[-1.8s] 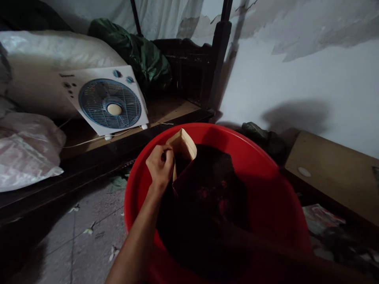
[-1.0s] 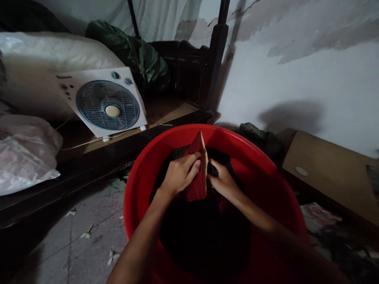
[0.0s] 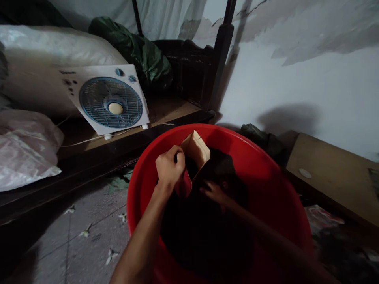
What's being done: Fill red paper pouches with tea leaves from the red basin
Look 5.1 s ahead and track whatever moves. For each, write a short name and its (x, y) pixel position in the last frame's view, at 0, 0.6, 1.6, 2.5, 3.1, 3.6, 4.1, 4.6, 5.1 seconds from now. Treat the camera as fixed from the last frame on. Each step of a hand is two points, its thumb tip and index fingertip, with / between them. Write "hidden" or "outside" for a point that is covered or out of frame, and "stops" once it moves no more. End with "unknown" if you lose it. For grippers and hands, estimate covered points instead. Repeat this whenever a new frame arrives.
red paper pouch: (193, 160) (191, 158) (196, 161) (191, 160) (201, 163) (193, 160) (188, 158) (196, 160) (203, 168)
left hand: (179, 153)/(184, 154) (178, 152)/(183, 154) (182, 153)/(186, 155) (176, 150)/(181, 151) (187, 155)/(192, 158) (178, 151)/(184, 153) (173, 149)/(178, 151) (184, 152)/(190, 155) (192, 154)/(197, 157)
right hand: (199, 186)/(202, 180) (202, 223)/(200, 217) (201, 140)/(200, 135) (191, 247)/(189, 221) (230, 129)/(233, 131) (218, 128)/(213, 126) (188, 237)/(187, 212) (218, 174)/(221, 172) (207, 130)/(205, 127)

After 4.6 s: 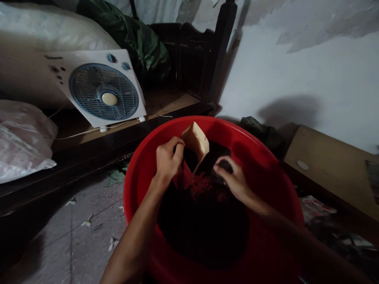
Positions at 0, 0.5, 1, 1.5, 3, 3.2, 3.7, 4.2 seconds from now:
red paper pouch: (192, 152) (199, 161) (180, 150) (186, 152) (182, 151) (184, 152) (189, 161) (177, 150)
left hand: (180, 145)/(185, 148) (188, 147)/(193, 150) (164, 141)/(172, 142) (170, 144)/(177, 146) (166, 142)/(172, 142) (168, 142)/(173, 142) (176, 145)/(181, 146) (159, 140)/(166, 140)
right hand: (214, 167)/(218, 165) (203, 121)/(201, 119) (207, 230)/(205, 209) (208, 185)/(208, 181) unknown

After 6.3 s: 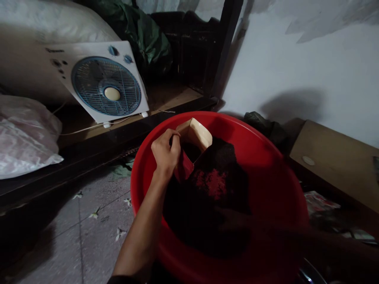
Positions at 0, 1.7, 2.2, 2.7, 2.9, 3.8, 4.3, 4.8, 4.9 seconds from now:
red paper pouch: (191, 147) (191, 146) (188, 157) (186, 147) (184, 145) (196, 154) (186, 147) (188, 148) (191, 149)
left hand: (174, 136)/(181, 137) (172, 135)/(179, 136) (173, 136)/(179, 136) (166, 135)/(173, 134) (164, 134)/(171, 134) (181, 139)/(186, 140) (165, 136)/(172, 135) (169, 136)/(176, 136) (172, 137)/(178, 136)
right hand: (215, 228)/(209, 207) (217, 212)/(212, 205) (203, 102)/(193, 106) (195, 174)/(195, 164) (187, 199)/(186, 181) (218, 102)/(219, 102) unknown

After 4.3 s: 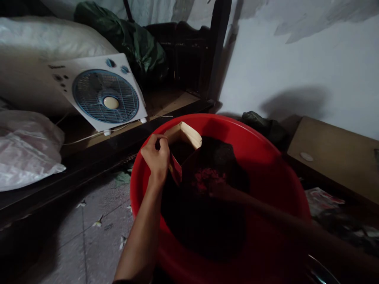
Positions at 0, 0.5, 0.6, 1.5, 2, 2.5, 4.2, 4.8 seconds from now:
red paper pouch: (181, 150) (183, 151) (186, 151) (192, 157) (189, 152) (189, 151) (195, 154) (186, 169)
left hand: (160, 140)/(167, 138) (164, 140)/(171, 139) (167, 140)/(173, 140) (175, 142)/(181, 142) (170, 139)/(176, 139) (171, 138)/(177, 138) (180, 140)/(181, 139) (189, 146)/(186, 142)

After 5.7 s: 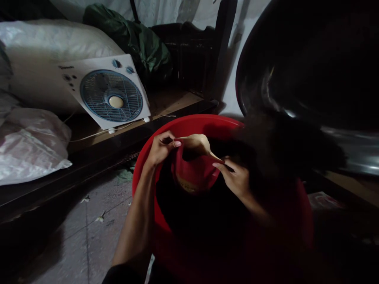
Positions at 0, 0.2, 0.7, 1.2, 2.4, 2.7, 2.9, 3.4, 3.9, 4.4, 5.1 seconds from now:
red paper pouch: (194, 163) (195, 162) (196, 163) (197, 162) (201, 160) (200, 162) (200, 162) (197, 163) (197, 160) (202, 163) (203, 160)
left hand: (182, 144)/(173, 145) (178, 147)/(170, 146) (178, 147)/(179, 147) (176, 142)/(186, 144) (184, 144)/(188, 145) (185, 145)/(191, 145) (186, 142)/(191, 143) (187, 141)/(181, 145) (184, 145)/(180, 145) (188, 151)/(181, 151) (187, 145)/(181, 147)
right hand: (214, 161)/(217, 167) (222, 153)/(224, 164) (213, 204)/(204, 185) (222, 193)/(214, 184) (230, 177)/(234, 169) (238, 157)/(237, 154) (247, 127)/(240, 124) (199, 133)/(199, 128) (224, 157)/(225, 153) (232, 138)/(230, 140) (230, 152)/(230, 155)

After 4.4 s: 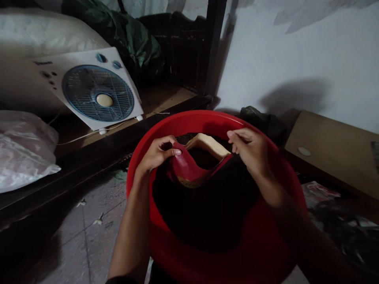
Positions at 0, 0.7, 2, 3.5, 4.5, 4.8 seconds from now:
red paper pouch: (198, 161) (199, 158) (192, 161) (195, 167) stops
left hand: (183, 150)/(176, 150) (181, 143)/(176, 145) (173, 146)/(181, 147) (179, 151)/(188, 153) (181, 153)/(190, 153) (183, 151)/(189, 153)
right hand: (227, 134)/(226, 136) (226, 148)/(226, 152) (206, 151)/(213, 158) (211, 156)/(211, 162) (193, 161)/(196, 155) (195, 154)/(197, 156)

